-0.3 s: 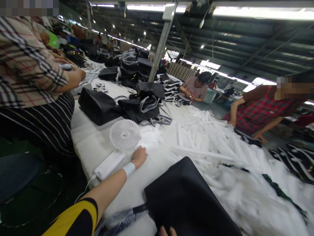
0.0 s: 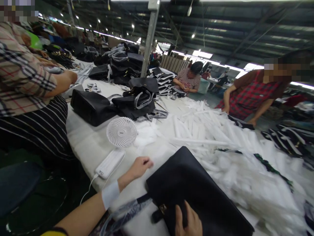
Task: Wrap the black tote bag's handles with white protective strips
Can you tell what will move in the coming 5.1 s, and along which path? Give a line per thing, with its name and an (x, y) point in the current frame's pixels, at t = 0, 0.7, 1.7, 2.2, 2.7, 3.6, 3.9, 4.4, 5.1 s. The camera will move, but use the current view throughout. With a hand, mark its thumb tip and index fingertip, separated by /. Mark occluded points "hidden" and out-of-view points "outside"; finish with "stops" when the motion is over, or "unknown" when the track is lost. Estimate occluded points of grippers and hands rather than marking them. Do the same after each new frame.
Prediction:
black tote bag: (196, 197) (192, 209) (192, 209) (192, 209) (192, 209) (190, 208) (190, 213) stops
white protective strip: hidden (164, 235) outside outside (138, 224) (125, 232) outside outside outside
left hand: (152, 163)/(148, 168) outside outside outside outside/(134, 230) (134, 231)/(137, 224) outside outside outside
right hand: (180, 204)/(180, 199) (173, 230)/outside outside outside (152, 217)/(146, 222) (152, 224)/(151, 225) (129, 234)/outside (149, 233)/(152, 225) outside/(142, 232)

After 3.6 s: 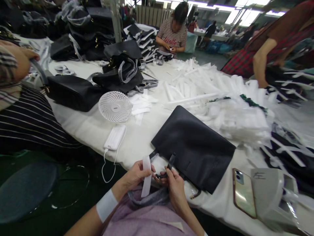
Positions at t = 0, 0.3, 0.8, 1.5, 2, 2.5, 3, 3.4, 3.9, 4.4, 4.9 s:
white protective strip: (146, 176) (140, 195) (137, 184) (149, 183) (149, 184) (149, 182) (149, 186) (148, 186) (151, 186) (149, 184) (146, 182)
left hand: (152, 172)/(154, 169) (143, 214)/(149, 193) (138, 197)/(137, 189) (149, 194)/(148, 185) (150, 189)/(147, 187) (151, 186)/(149, 185) (155, 181)/(151, 182) (155, 176)/(152, 178) (158, 185)/(156, 176) (155, 180)/(155, 186) (151, 180)/(152, 183)
right hand: (165, 167)/(164, 168) (149, 176)/(150, 180) (164, 170)/(165, 166) (159, 174)/(159, 172) (161, 170)/(159, 167) (161, 171)/(161, 168) (160, 172)/(159, 170) (161, 173)/(159, 170) (161, 170)/(161, 167) (159, 169)/(161, 175) (157, 167)/(157, 169)

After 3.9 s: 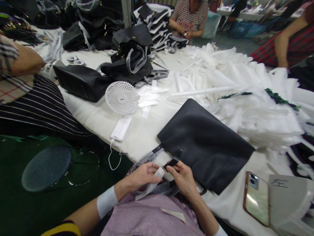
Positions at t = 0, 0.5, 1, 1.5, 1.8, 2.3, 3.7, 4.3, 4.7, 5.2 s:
white protective strip: (155, 180) (152, 177) (149, 176) (152, 173) (155, 173) (155, 171) (156, 170) (155, 169) (155, 169) (153, 171)
left hand: (161, 180)/(160, 171) (159, 175)/(159, 180) (154, 174)/(156, 177) (159, 173)/(159, 175) (160, 175)/(160, 177) (160, 172)/(160, 175) (160, 178)/(160, 175) (160, 173)/(159, 173) (161, 172)/(159, 173) (159, 167)/(157, 169)
right hand: (166, 166)/(166, 163) (164, 165)/(166, 170) (161, 162)/(161, 164) (162, 161)/(163, 165) (163, 161)/(163, 164) (163, 160)/(163, 163) (163, 158)/(163, 161) (163, 159)/(162, 160) (162, 159)/(163, 162) (165, 160)/(165, 162)

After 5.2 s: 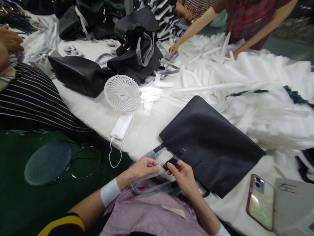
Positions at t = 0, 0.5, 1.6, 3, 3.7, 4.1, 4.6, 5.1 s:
left hand: (161, 169)/(159, 170) (161, 166)/(158, 167) (157, 173)/(156, 171) (156, 171)/(155, 171) (157, 174)/(157, 173) (156, 174)/(156, 174) (160, 168)/(160, 170) (165, 169)/(164, 171)
right hand: (167, 163)/(167, 164) (168, 162)/(168, 164) (163, 161)/(164, 163) (164, 160)/(164, 162) (164, 158)/(164, 161) (163, 158)/(166, 164) (163, 159)/(167, 168) (169, 157)/(171, 161)

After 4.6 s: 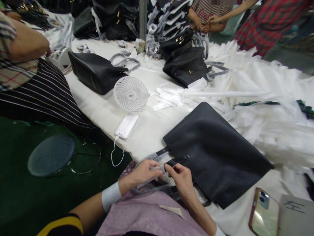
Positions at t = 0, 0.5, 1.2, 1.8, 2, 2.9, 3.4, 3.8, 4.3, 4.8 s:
black tote bag: (215, 155) (216, 157) (216, 160) (213, 159) (213, 159) (212, 159) (211, 159) (212, 163) stops
white protective strip: (156, 172) (159, 176) (166, 174) (173, 173) (175, 172) (176, 171) (174, 171) (175, 174) stops
left hand: (163, 172)/(162, 173) (168, 173)/(166, 175) (183, 170)/(176, 172) (189, 165)/(181, 169) (189, 163)/(182, 167) (191, 157)/(185, 162) (180, 168)/(179, 165) (169, 154)/(168, 149) (156, 155)/(156, 149) (136, 170)/(150, 164)
right hand: (167, 163)/(170, 172) (173, 161)/(174, 166) (183, 161)/(183, 168) (193, 162)/(186, 155) (195, 161)/(189, 155) (195, 161)/(190, 157) (196, 162)/(190, 157) (210, 169)/(211, 160) (237, 199)/(250, 196) (193, 206)/(190, 189)

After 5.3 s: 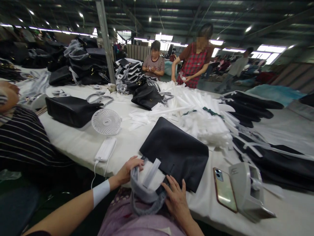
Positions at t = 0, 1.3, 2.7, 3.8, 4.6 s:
black tote bag: (174, 155) (174, 154) (178, 154) (189, 135) (160, 171)
white protective strip: (152, 172) (152, 172) (152, 172) (177, 141) (158, 146)
left hand: (141, 167)/(141, 169) (147, 167)/(148, 168) (152, 139)/(150, 145) (166, 109)/(165, 119) (156, 144)/(157, 140)
right hand: (171, 196)/(162, 183) (173, 184)/(164, 173) (174, 208)/(172, 197) (182, 136)/(178, 135) (159, 142)/(158, 138)

